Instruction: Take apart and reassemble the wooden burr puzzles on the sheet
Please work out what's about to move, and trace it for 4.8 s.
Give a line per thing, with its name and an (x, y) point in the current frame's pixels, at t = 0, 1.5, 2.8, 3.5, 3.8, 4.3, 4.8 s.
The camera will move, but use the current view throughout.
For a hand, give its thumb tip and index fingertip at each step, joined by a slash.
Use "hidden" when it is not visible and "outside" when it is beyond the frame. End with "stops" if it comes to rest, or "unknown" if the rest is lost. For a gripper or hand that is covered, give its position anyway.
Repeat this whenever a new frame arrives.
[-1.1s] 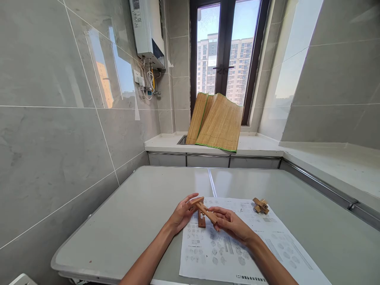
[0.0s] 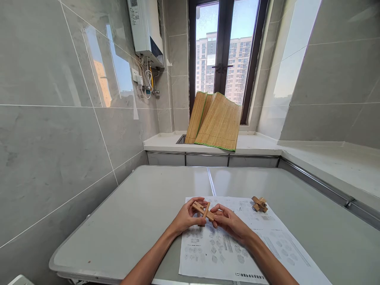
dark wooden cross puzzle: (205, 212) (213, 204) (202, 214) (203, 213) (203, 213) (203, 215) (203, 212)
dark slotted wooden puzzle piece: (201, 222) (197, 211) (203, 207) (204, 212) (204, 213) stops
right hand: (214, 217)/(213, 214) (217, 206)/(217, 203) (208, 216)/(207, 215) (209, 217)/(207, 216) (209, 215)/(210, 211) (210, 215)/(211, 212) (211, 213)/(211, 210)

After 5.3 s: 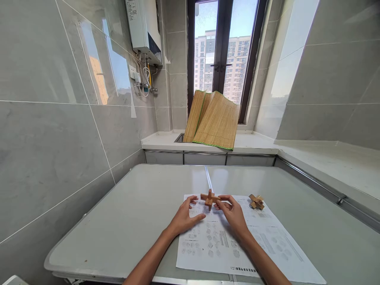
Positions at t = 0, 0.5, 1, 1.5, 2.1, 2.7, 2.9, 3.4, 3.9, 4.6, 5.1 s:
dark wooden cross puzzle: (210, 199) (239, 194) (240, 193) stops
light wooden burr puzzle: (256, 203) (256, 203) (256, 203) (256, 203) (256, 203) (256, 203) (256, 203) (258, 201) (264, 206) (207, 200) (208, 207)
left hand: (204, 217)/(199, 199) (200, 212)/(199, 206) (199, 212)/(200, 207) (199, 212)/(200, 207) (195, 211)/(197, 206) (193, 209)/(193, 204) (192, 208)/(193, 204) (192, 207)/(194, 205) (193, 208)/(195, 207) (212, 207)/(212, 199) (215, 219)/(210, 201)
right hand: (219, 200)/(219, 199) (239, 197)/(240, 198) (233, 199)/(233, 200) (230, 203)/(228, 201) (225, 204)/(223, 205) (248, 213)/(246, 214) (259, 207)/(260, 206) (258, 204)/(258, 197) (258, 202)/(260, 203) (214, 201)/(212, 204) (210, 211)/(209, 209)

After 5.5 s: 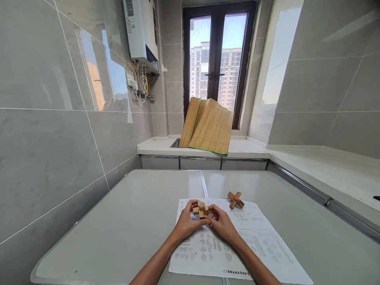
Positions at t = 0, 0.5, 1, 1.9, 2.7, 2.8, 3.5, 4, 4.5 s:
light wooden burr puzzle: (201, 211) (199, 209) (201, 207) (203, 207) (203, 208) (203, 207) (184, 202) (183, 206) (187, 206)
left hand: (209, 222)/(202, 204) (209, 221)/(202, 207) (201, 219)/(195, 207) (200, 211)/(200, 212) (200, 209)/(199, 212) (200, 209)/(199, 212) (185, 201)/(183, 204) (182, 207)/(180, 210) (193, 212)/(189, 200)
right hand: (205, 215)/(206, 213) (207, 213)/(204, 211) (209, 209)/(207, 205) (208, 212)/(205, 208) (208, 215)/(204, 213) (207, 215)/(205, 213) (204, 215)/(205, 214) (211, 215)/(211, 215) (211, 215)/(212, 215)

